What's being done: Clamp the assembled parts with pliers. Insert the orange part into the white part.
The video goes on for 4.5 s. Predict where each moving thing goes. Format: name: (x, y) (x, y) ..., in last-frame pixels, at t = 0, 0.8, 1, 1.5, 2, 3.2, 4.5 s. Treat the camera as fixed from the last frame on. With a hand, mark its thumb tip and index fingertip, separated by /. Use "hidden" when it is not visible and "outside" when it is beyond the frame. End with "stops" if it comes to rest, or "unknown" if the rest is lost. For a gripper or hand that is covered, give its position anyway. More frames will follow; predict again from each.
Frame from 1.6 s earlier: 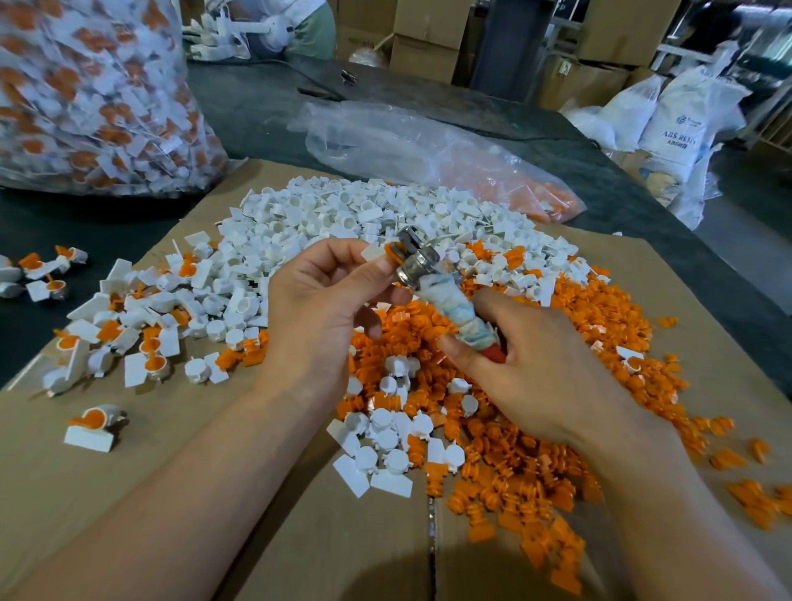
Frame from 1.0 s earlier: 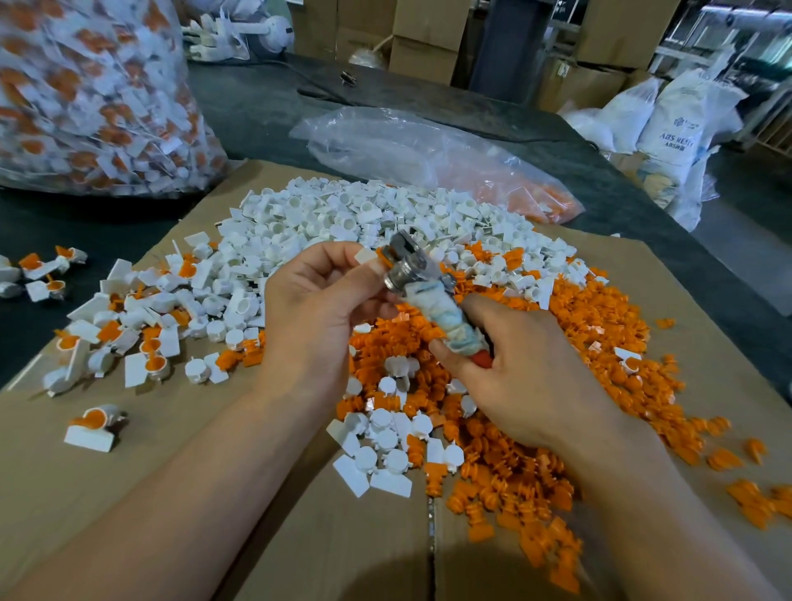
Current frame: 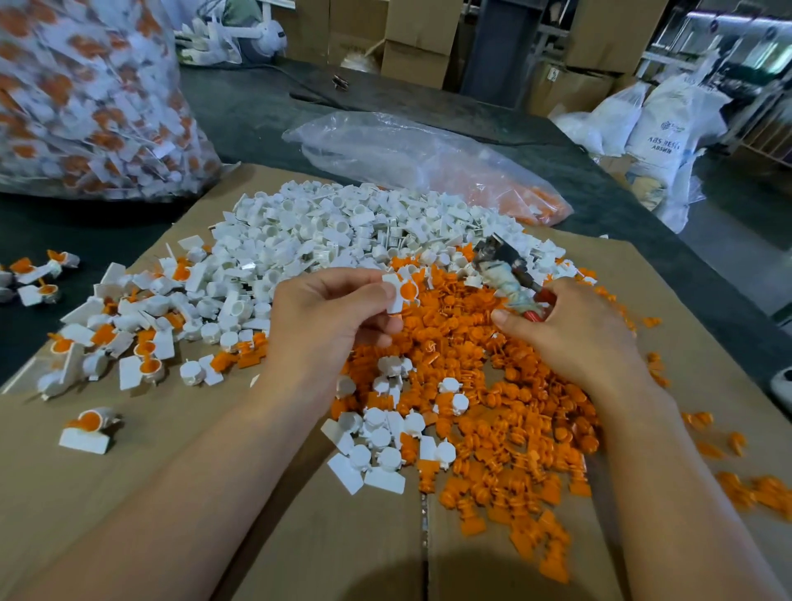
cloth-wrapped pliers with red and black handles: (511, 283) (493, 302) (493, 301) (492, 301) (492, 302) (494, 315) (571, 335)
assembled white and orange plastic part: (400, 291) (405, 297) (347, 247) (138, 254) hidden hidden hidden
left hand: (393, 288)/(394, 282) (396, 294)/(398, 288) (343, 260)/(341, 252) (159, 254)/(167, 250) (260, 237)/(267, 241) (317, 297)/(328, 297) (416, 337)/(412, 335)
right hand: (488, 308)/(530, 302) (471, 325)/(519, 301) (471, 325)/(517, 301) (470, 326)/(517, 297) (469, 326)/(515, 301) (468, 341)/(511, 292) (417, 334)/(412, 317)

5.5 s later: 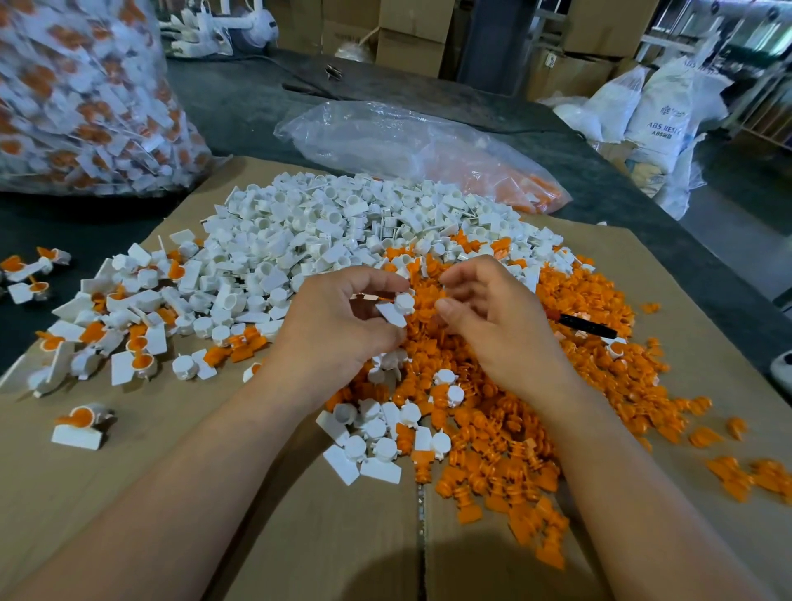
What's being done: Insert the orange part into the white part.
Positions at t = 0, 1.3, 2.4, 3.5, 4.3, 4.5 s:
small white plastic part: (395, 310) (405, 295) (424, 308) (400, 301) stops
small orange plastic part: (444, 294) (435, 286) (434, 300) (415, 311) stops
left hand: (409, 334)/(418, 289) (394, 285)/(418, 278) (421, 303)/(436, 294) (410, 317)/(407, 311) (405, 317)/(406, 316) (416, 321)/(413, 317)
right hand: (430, 296)/(433, 282) (427, 288)/(431, 279) (424, 300)/(432, 311) (407, 321)/(402, 282) (405, 320)/(406, 272) (402, 322)/(411, 267)

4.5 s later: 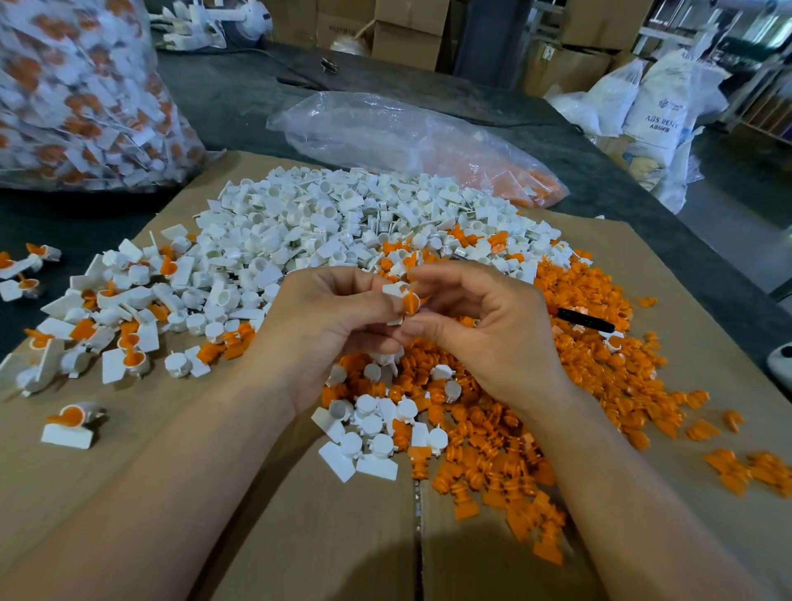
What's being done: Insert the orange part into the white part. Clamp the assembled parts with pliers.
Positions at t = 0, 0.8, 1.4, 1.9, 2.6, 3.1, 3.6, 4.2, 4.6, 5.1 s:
cloth-wrapped pliers with red and black handles: (561, 313) (561, 313) (561, 313) (561, 313) (488, 312) (496, 293) (499, 247) (434, 279) (435, 283) (424, 285)
small white plastic part: (398, 294) (393, 297) (395, 297) (397, 297) (389, 295) (386, 294) (363, 250) (358, 242) (360, 243) (352, 247)
small orange plastic part: (411, 302) (407, 301) (408, 305) (412, 306) (403, 296) (401, 295) (382, 250) (374, 240) (376, 243) (368, 248)
left hand: (413, 317)/(410, 313) (402, 307)/(391, 304) (406, 312)/(398, 309) (406, 312)/(404, 308) (396, 302)/(390, 296) (394, 299)/(386, 294) (378, 258)/(371, 255) (372, 246)/(370, 245) (375, 248)/(371, 248) (364, 254)/(365, 253)
right hand: (399, 318)/(407, 262) (400, 322)/(402, 275) (401, 316)/(405, 259) (404, 315)/(408, 263) (479, 340)/(509, 297) (504, 319)/(514, 277) (482, 272)/(504, 288) (428, 305)/(436, 273) (429, 312)/(449, 312) (413, 318)/(428, 312)

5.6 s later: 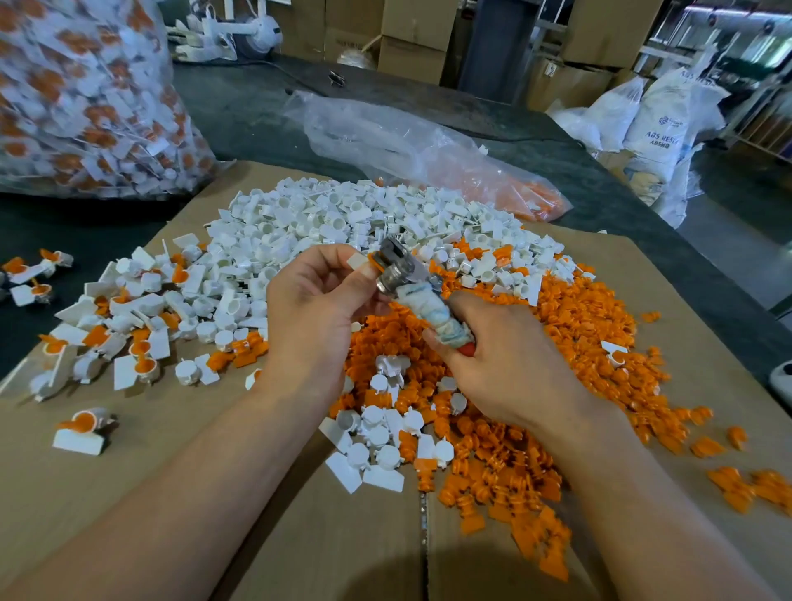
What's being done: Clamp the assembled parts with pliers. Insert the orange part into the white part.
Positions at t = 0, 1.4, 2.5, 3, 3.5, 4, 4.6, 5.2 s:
cloth-wrapped pliers with red and black handles: (426, 301) (481, 303) (478, 309) (485, 313) (591, 339) stops
small white plastic part: (359, 261) (181, 244) hidden hidden hidden hidden hidden hidden
small orange plastic part: (375, 263) (196, 242) hidden hidden hidden hidden hidden hidden
small white plastic part: hidden hidden hidden (337, 295) (403, 302) (395, 304) (407, 311) (396, 320)
small orange plastic part: hidden hidden hidden hidden hidden (454, 306) (450, 297) (416, 323)
left hand: (375, 269)/(374, 268) (208, 239)/(224, 237) (336, 290)/(338, 278) (344, 285)/(344, 266) (414, 317)/(409, 272) (420, 332)/(405, 290) (438, 326)/(430, 290) (433, 336)/(435, 290)
right hand: (421, 335)/(432, 328) (461, 330)/(505, 295) (455, 333)/(496, 284) (468, 306)/(494, 272) (427, 331)/(440, 330) (460, 298)/(462, 302) (442, 296)/(448, 289) (412, 317)/(417, 310)

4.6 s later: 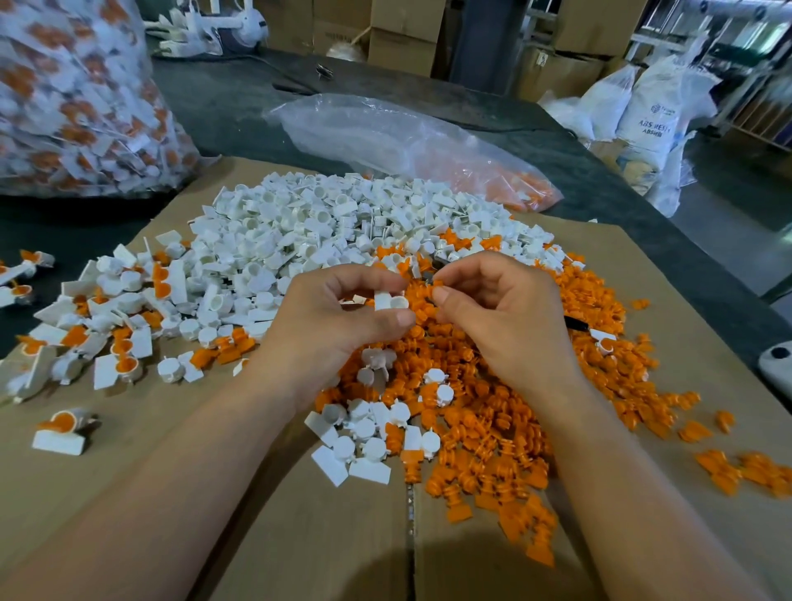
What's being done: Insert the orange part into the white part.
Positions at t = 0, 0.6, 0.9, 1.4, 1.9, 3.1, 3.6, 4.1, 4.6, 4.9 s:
small white plastic part: (390, 302) (381, 312) (405, 300) (412, 303) (403, 288) (407, 301) (406, 304) (392, 298) stops
small orange plastic part: (434, 288) (399, 314) (420, 298) (425, 299) (418, 289) (425, 301) (422, 304) (409, 309) stops
left hand: (422, 317)/(414, 280) (419, 328)/(418, 280) (402, 307)/(430, 266) (423, 317)/(434, 289) (407, 302)/(423, 272) (414, 316)/(427, 284) (412, 321)/(428, 286) (406, 315)/(410, 301) (407, 320)/(412, 293) (403, 318)/(404, 301)
right hand: (427, 287)/(431, 279) (396, 309)/(400, 300) (420, 294)/(424, 289) (415, 293)/(423, 290) (408, 297)/(410, 264) (408, 314)/(419, 284) (407, 315)/(414, 276) (392, 321)/(398, 272) (399, 317)/(400, 280) (397, 317)/(396, 285)

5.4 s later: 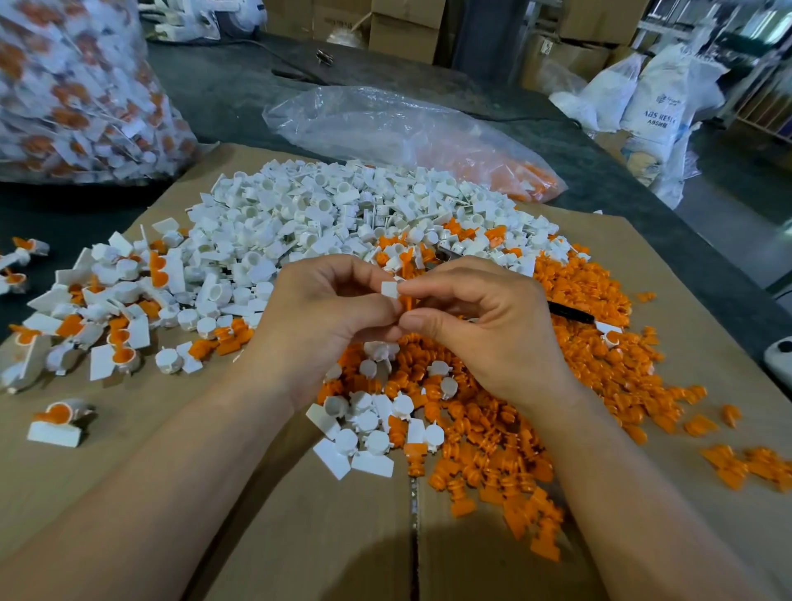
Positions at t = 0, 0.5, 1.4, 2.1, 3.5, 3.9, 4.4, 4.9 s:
small white plastic part: (390, 289) (392, 289) (382, 278) (390, 285) (408, 287) (405, 289) (388, 284) (387, 288)
small orange plastic part: (407, 301) (409, 300) (399, 289) (406, 295) (420, 289) (418, 290) (404, 297) (403, 299)
left hand: (403, 313)/(404, 299) (408, 312)/(401, 294) (394, 295)/(384, 287) (407, 310)/(395, 296) (423, 294)/(427, 276) (413, 292)/(421, 284) (397, 300)/(397, 297) (397, 309)/(391, 300)
right hand: (400, 312)/(401, 260) (407, 305)/(400, 269) (397, 314)/(400, 256) (399, 303)/(401, 257) (418, 289)/(421, 301) (414, 289)/(417, 309) (397, 304)/(396, 264) (400, 302)/(396, 267)

